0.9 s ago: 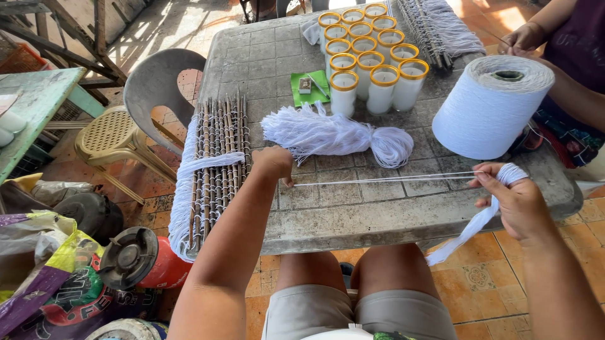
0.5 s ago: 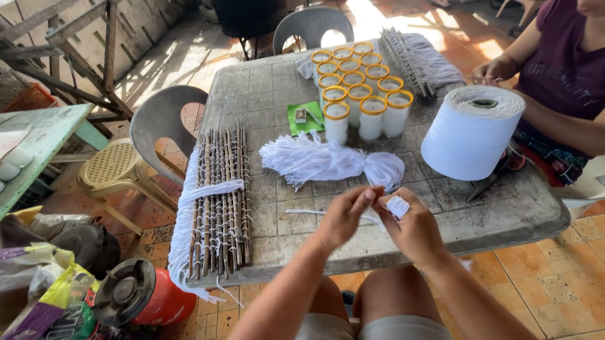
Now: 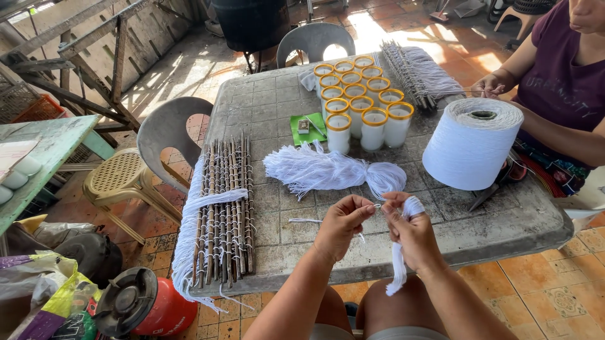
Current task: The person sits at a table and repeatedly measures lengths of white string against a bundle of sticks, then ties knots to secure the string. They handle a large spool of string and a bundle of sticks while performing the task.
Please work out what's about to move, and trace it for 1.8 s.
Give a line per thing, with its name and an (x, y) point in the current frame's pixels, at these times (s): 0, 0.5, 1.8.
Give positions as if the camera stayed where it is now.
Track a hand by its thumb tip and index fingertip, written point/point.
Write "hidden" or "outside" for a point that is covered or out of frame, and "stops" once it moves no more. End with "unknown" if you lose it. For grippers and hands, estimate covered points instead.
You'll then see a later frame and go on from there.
small bundle of white strings: (401, 241) (389, 244) (388, 248)
left hand: (376, 209)/(374, 209) (368, 200)/(366, 198) (378, 211)/(379, 209)
right hand: (387, 210)/(381, 209) (376, 210)/(374, 212) (374, 238)/(379, 246)

